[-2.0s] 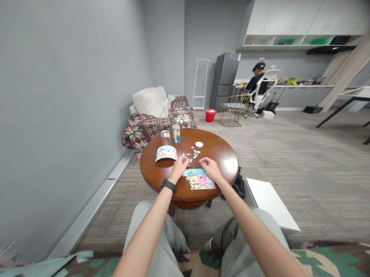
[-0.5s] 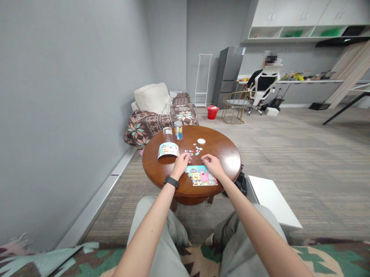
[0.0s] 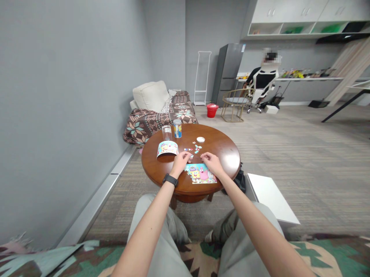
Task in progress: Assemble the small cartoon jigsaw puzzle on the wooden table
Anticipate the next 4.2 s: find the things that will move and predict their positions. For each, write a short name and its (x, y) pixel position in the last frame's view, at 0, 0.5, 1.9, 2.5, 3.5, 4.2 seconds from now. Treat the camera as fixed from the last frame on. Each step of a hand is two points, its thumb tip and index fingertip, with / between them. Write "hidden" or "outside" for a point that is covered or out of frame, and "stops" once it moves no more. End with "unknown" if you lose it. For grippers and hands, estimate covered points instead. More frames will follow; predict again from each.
light blue and red puzzle piece: hidden (190, 156) (188, 156) (188, 156) (182, 166) (185, 173)
left hand: (191, 155)/(191, 157) (190, 156)/(190, 157) (187, 155)/(188, 155) (187, 155)/(187, 154) (181, 167)/(183, 166) (187, 176)/(184, 170)

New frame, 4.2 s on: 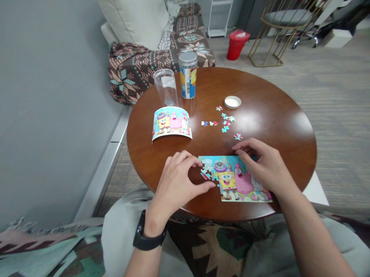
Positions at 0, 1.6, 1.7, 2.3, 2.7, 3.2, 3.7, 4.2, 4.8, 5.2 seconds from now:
light blue and red puzzle piece: (205, 175) (200, 167) (200, 167) (200, 167) (201, 167) (201, 167) hidden hidden hidden hidden
left hand: (210, 181)/(202, 169) (198, 168)/(204, 165) (198, 169)/(205, 164) (200, 169)/(203, 165) (199, 168)/(203, 167) (201, 169)/(203, 165) (200, 167)/(203, 168) (209, 139)/(211, 134) (213, 142)/(210, 131) (213, 144)/(212, 135)
right hand: (238, 150)/(233, 151) (238, 151)/(232, 152) (238, 151)/(232, 152) (240, 149)/(234, 147) (245, 145)/(238, 143) (240, 147)/(234, 146) (242, 145)/(237, 137) (238, 148)/(228, 140) (235, 151)/(225, 139) (234, 151)/(225, 139)

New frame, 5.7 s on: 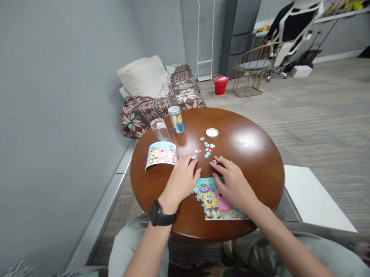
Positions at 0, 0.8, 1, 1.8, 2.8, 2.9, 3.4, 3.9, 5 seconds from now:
pink and pale blue puzzle piece: (214, 162) (214, 167) stops
dark blue and white puzzle piece: (194, 157) (197, 163) hidden hidden (194, 165) (194, 166) hidden hidden hidden
left hand: (198, 169)/(198, 160) (197, 167)/(201, 168) (197, 168)/(200, 171) (193, 167)/(198, 169) (196, 166)/(196, 167) (196, 167)/(197, 168) (196, 167)/(199, 169) (194, 168)/(196, 170) (194, 165)/(198, 167)
right hand: (215, 173)/(208, 164) (218, 169)/(208, 166) (216, 170)/(209, 167) (216, 172)/(210, 171) (218, 172)/(214, 170) (219, 173)/(214, 170) (217, 169)/(215, 168) (217, 171)/(215, 170) (215, 171)/(213, 171)

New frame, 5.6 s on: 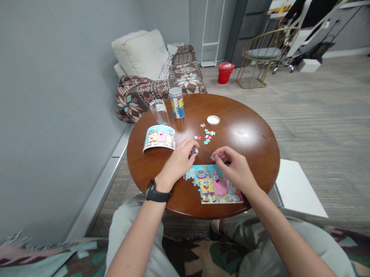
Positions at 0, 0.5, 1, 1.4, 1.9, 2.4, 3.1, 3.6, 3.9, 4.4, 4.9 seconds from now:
left hand: (194, 154)/(198, 151) (196, 153)/(198, 155) (193, 155)/(197, 158) (197, 152)/(200, 154) (197, 154)/(201, 154) (195, 155)/(199, 156) stops

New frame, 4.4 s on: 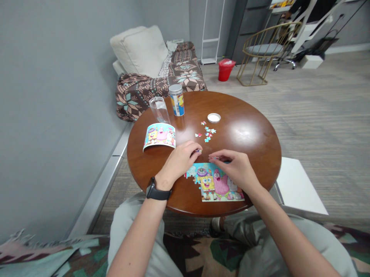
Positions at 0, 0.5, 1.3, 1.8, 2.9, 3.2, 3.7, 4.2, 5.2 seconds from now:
pink and pale blue puzzle piece: (212, 158) (211, 153) (216, 155) (219, 155) (217, 153) (214, 157) (214, 159) (211, 161) (214, 157)
dark blue and white puzzle piece: (198, 151) (199, 152) (199, 153) (198, 154) (197, 153) (198, 154) (210, 159) stops
left hand: (200, 152)/(202, 154) (197, 152)/(200, 155) (201, 157)/(203, 153) (205, 159)/(200, 157) (194, 151)/(201, 152) (208, 158)/(207, 155) (211, 164)/(210, 162) (210, 163)/(208, 160) (209, 157)/(209, 158)
right hand: (211, 159)/(208, 159) (213, 154)/(208, 155) (216, 156)/(212, 153) (217, 157)/(214, 152) (215, 154)/(218, 146) (216, 156)/(216, 160) (215, 159)/(214, 165) (214, 160)/(213, 161) (213, 160)/(212, 157)

